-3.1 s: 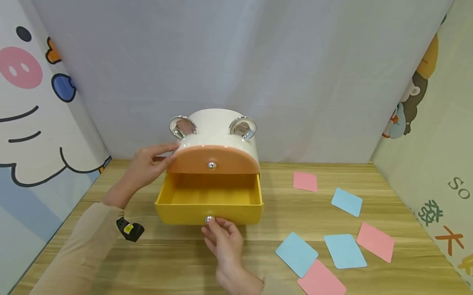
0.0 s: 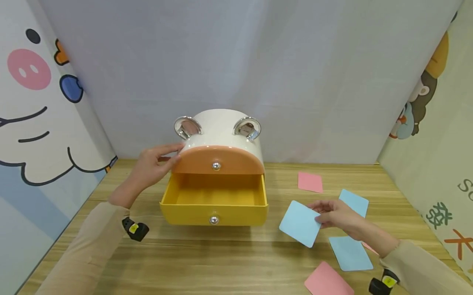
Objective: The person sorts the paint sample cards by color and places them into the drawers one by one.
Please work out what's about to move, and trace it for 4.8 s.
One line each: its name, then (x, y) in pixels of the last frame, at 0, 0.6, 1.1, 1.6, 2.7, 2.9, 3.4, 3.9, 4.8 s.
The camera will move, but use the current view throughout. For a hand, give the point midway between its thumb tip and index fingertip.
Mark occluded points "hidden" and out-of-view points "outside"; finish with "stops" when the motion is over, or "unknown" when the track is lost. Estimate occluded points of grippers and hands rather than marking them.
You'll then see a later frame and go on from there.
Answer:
blue paint sample card: (300, 224) (293, 179) (260, 174) (242, 186) (239, 199) stops
right hand: (303, 210) (298, 168) (267, 161) (247, 172) (250, 175) (262, 171) (306, 192) (332, 232) (336, 244)

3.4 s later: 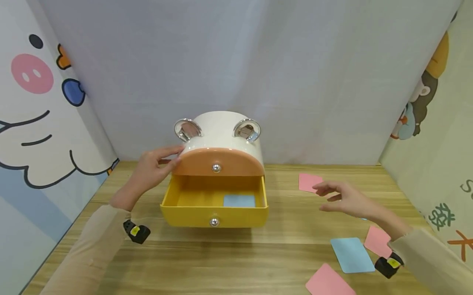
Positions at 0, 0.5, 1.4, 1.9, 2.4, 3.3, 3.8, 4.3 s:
blue paint sample card: (353, 255) (353, 255) (350, 255) (348, 253) (333, 221) (261, 178) (243, 188) (238, 197)
right hand: (307, 194) (334, 233) (337, 245) (340, 233) (326, 202) (266, 163) (248, 173) (242, 184)

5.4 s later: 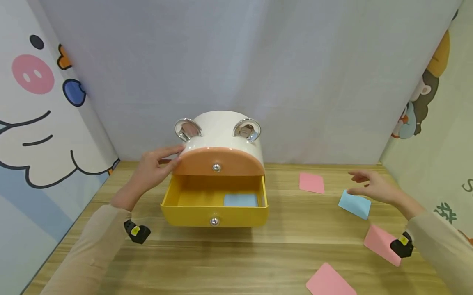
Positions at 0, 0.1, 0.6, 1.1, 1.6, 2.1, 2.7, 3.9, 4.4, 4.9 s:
blue paint sample card: (355, 205) (355, 205) (354, 205) (353, 207) (353, 208) (343, 194) (280, 174) (232, 196) (237, 200) (237, 200)
right hand: (337, 179) (344, 185) (347, 200) (347, 204) (350, 199) (341, 182) (282, 161) (237, 187) (242, 183) (230, 215)

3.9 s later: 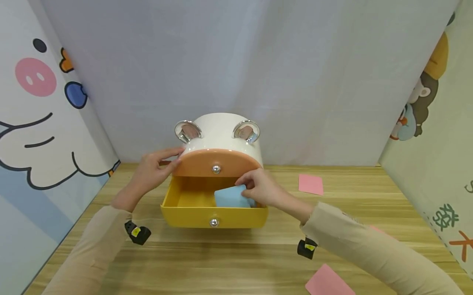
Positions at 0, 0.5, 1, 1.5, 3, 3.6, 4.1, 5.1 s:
yellow drawer: (214, 211) (214, 211) (214, 211) (214, 211) (216, 196) (218, 186) stops
right hand: (236, 188) (242, 184) (230, 216) (217, 223) (216, 201) (218, 189) (218, 188) (222, 207)

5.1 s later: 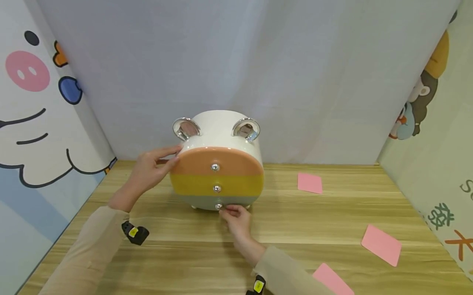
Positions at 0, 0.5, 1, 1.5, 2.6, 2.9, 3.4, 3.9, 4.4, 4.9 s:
gray-green drawer: (217, 202) (217, 202) (218, 202) (217, 202) (217, 210) (217, 217) (216, 223) stops
right hand: (221, 205) (218, 202) (218, 201) (217, 201) (216, 213) (216, 220) (215, 229) (215, 233) (216, 234) (225, 235)

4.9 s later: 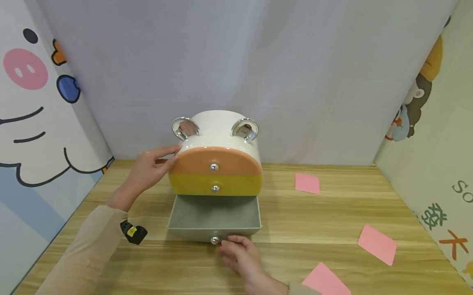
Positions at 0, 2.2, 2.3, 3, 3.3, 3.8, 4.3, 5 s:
pink paint sample card: (327, 282) (317, 275) (311, 266) (264, 204) (252, 202) (233, 211) (226, 217) (223, 219)
right hand: (224, 235) (318, 262) unknown

